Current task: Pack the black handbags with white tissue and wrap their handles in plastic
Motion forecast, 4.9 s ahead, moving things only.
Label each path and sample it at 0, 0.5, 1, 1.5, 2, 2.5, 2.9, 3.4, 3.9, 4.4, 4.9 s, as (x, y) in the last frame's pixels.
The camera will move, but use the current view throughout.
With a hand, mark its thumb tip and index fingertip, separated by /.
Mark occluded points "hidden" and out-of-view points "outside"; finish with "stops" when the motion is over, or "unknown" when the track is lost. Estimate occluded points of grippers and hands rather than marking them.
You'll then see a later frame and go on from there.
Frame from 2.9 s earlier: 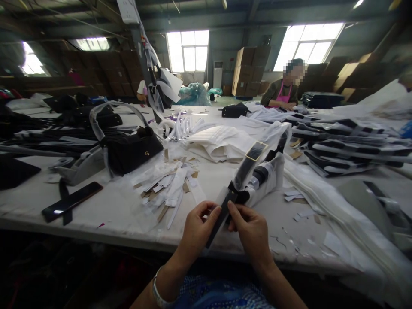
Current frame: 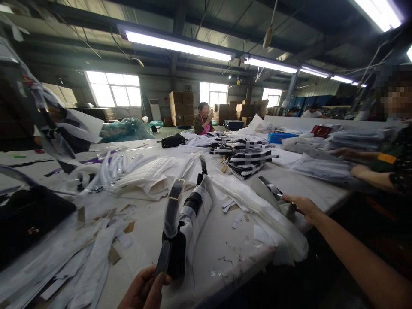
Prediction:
black handbag with white tissue wrapping: hidden hidden (188, 219) (186, 217) (180, 217) (181, 219) (183, 218) (178, 221) (179, 221) (189, 232) (179, 220)
clear plastic strap sleeve: hidden hidden (163, 260) (157, 274) (158, 271) (163, 268) (167, 269) (163, 271) (165, 268) (225, 285) hidden
right hand: (281, 196)/(281, 200) (300, 200)/(296, 202) (278, 227)/(278, 230) (158, 258)/(163, 270) (164, 270)/(162, 273) (165, 266)/(162, 269) (167, 269)/(161, 271) (165, 297)/(151, 274) (198, 233)/(197, 229) (182, 144)/(185, 148) (175, 142)/(180, 148)

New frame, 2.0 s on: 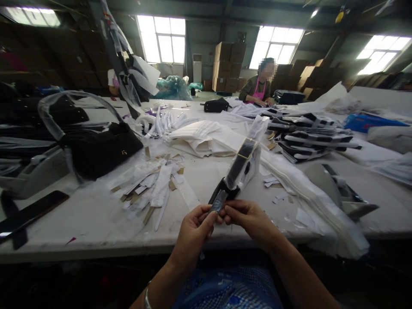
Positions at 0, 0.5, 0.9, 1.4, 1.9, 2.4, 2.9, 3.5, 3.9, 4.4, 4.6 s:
black handbag with white tissue wrapping: (239, 173) (238, 175) (239, 175) (237, 176) (236, 177) (249, 187) (240, 175) (246, 173) (249, 175) stops
clear plastic strap sleeve: (216, 206) (218, 205) (221, 208) (221, 208) (221, 206) (286, 240) hidden hidden hidden hidden hidden
left hand: (218, 211)/(218, 210) (221, 212)/(220, 225) (225, 215)/(224, 228) (221, 217)/(221, 224) (223, 213)/(224, 224) (227, 209)/(232, 212) (220, 216)/(216, 201) (222, 221)/(225, 230) (191, 188)/(181, 185) (186, 193)/(184, 184) (190, 196)/(191, 191)
right hand: (224, 207)/(217, 209) (220, 205)/(215, 206) (220, 208)/(213, 208) (223, 224)/(210, 206) (261, 191)/(253, 189) (269, 94)/(269, 101) (264, 88)/(260, 101) (222, 211)/(216, 208) (221, 207)/(213, 209) (219, 206)/(211, 205) (219, 206)/(211, 205)

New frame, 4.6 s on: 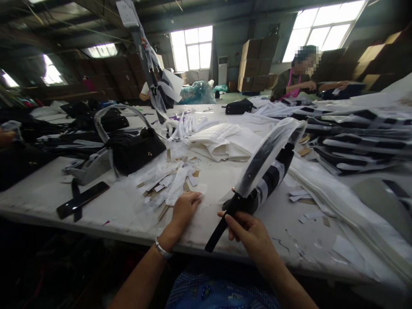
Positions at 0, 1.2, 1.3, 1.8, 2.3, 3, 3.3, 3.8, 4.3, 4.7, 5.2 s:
clear plastic strap sleeve: (200, 191) (215, 205) (208, 210) (171, 244) (169, 246) (213, 215) (220, 211) (218, 207) (220, 204) (224, 199) (226, 204)
left hand: (201, 198)/(203, 194) (219, 207)/(218, 209) (213, 209)/(210, 210) (193, 225)/(189, 224) (191, 228)/(187, 227) (225, 201)/(227, 205) (234, 192)/(234, 197) (222, 203)/(222, 207) (221, 203)/(223, 202) (219, 205)/(225, 202) (226, 215)/(228, 213)
right hand: (226, 214)/(219, 211) (223, 214)/(220, 221) (223, 215)/(222, 228) (223, 212)/(219, 210) (221, 209)/(217, 214) (230, 212)/(225, 219) (231, 205)/(227, 217) (229, 199)/(228, 214) (232, 195)/(227, 209) (230, 197)/(227, 210) (237, 200)/(229, 211)

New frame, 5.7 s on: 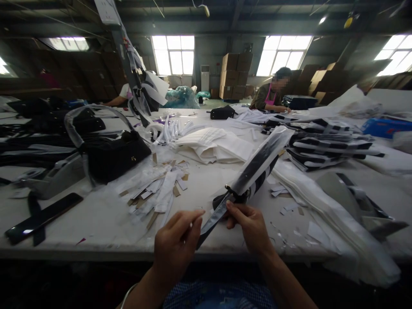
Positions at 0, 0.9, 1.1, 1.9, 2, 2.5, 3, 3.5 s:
black handbag with white tissue wrapping: (250, 180) (251, 189) (254, 187) (250, 189) (250, 186) (255, 182) (250, 180) (250, 180)
clear plastic strap sleeve: (214, 219) (224, 209) (223, 206) (221, 207) (222, 206) (221, 210) (221, 204) (224, 208)
left hand: (200, 223)/(207, 214) (230, 218)/(222, 216) (230, 218)/(221, 214) (226, 216)/(220, 215) (225, 214)/(221, 216) (226, 215)/(225, 215) (221, 210)/(220, 215) (226, 209)/(221, 222)
right hand: (227, 202)/(223, 216) (392, 206)/(387, 214) (398, 205)/(388, 213) (396, 231)/(404, 239) (370, 227)/(373, 232) (228, 204)/(228, 212) (228, 209)/(222, 206) (228, 207)/(224, 206)

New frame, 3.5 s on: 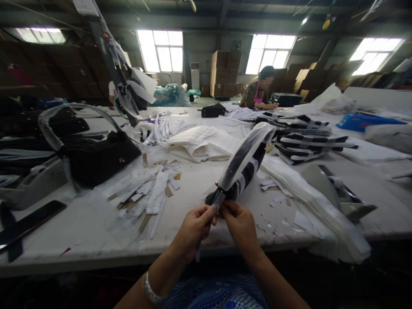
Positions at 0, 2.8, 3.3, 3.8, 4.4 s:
black handbag with white tissue wrapping: (240, 176) (250, 178) (250, 178) (247, 181) (223, 176)
clear plastic strap sleeve: (216, 204) (228, 204) (237, 204) (319, 222) hidden
left hand: (217, 205)/(213, 219) (223, 159)/(221, 147) (277, 127)/(281, 132) (264, 85)/(278, 77) (228, 108)/(237, 105)

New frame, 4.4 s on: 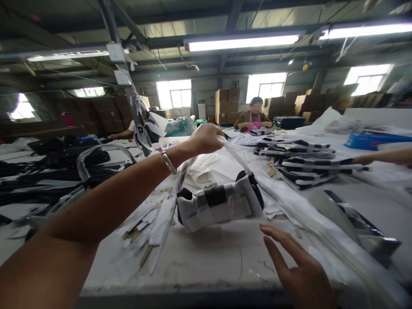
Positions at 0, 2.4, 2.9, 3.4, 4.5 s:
black handbag with white tissue wrapping: (219, 204) hidden hidden (224, 205) (237, 197)
coiled strap wrapped in plastic: hidden (170, 160) (169, 157) (186, 191) (228, 169)
left hand: (218, 146)/(226, 142) (181, 165)/(180, 163) (171, 153)/(169, 152) (190, 176)/(191, 187) (230, 168)/(227, 167)

